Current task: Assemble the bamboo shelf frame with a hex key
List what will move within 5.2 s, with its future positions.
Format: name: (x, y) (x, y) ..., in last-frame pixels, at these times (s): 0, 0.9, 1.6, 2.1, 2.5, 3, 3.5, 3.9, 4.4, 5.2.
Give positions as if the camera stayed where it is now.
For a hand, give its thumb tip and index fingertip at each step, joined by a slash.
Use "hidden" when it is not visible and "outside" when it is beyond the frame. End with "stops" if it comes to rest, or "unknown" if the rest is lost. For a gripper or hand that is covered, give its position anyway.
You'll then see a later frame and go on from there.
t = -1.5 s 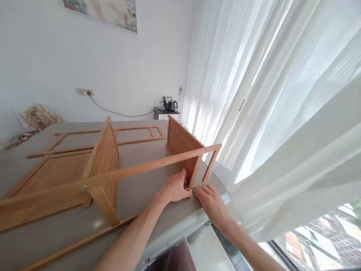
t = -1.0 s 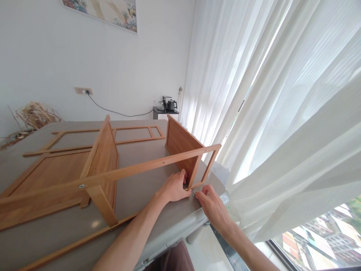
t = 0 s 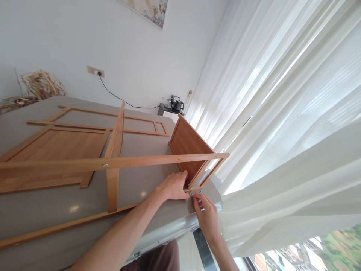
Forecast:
right hand: (196, 198)/(192, 200) (195, 200)/(190, 207) (194, 194)/(192, 197) (198, 199)/(193, 198) (196, 198)/(190, 198) (196, 199)/(191, 198) (194, 199)/(188, 197) (195, 195)/(191, 196) (198, 198)/(194, 197) (195, 200)/(188, 195)

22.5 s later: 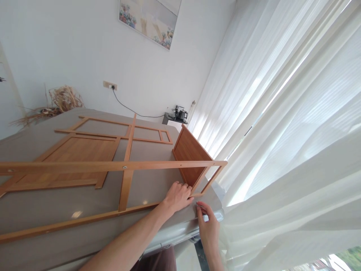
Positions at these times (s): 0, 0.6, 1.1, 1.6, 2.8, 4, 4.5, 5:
bamboo shelf frame: (130, 166) (128, 163) (127, 163) (127, 164) (132, 164) (133, 164) (136, 164) (146, 162)
small metal hex key: (198, 206) (195, 192) (196, 192) (195, 194) (195, 192) hidden hidden hidden
right hand: (199, 206)/(198, 204) (193, 186)/(195, 185) (199, 187)/(195, 186) (197, 188)/(196, 187) (198, 190)/(195, 187) (157, 206)/(161, 197) (164, 202)/(170, 199) (200, 193)/(203, 190)

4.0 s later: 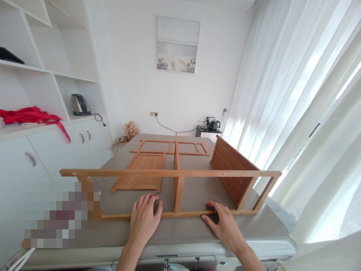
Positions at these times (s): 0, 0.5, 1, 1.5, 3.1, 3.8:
bamboo shelf frame: (180, 174) (182, 174) (189, 172) (188, 172) (195, 174) (193, 176)
left hand: (159, 203)/(160, 202) (165, 215)/(164, 215) (179, 214)/(176, 212) (184, 212)/(181, 212) (173, 198)/(176, 197) (162, 189)/(161, 184)
right hand: (205, 215)/(207, 207) (210, 212)/(217, 210) (251, 208)/(254, 206) (241, 198)/(246, 197) (237, 210)/(237, 206) (204, 212)/(211, 210)

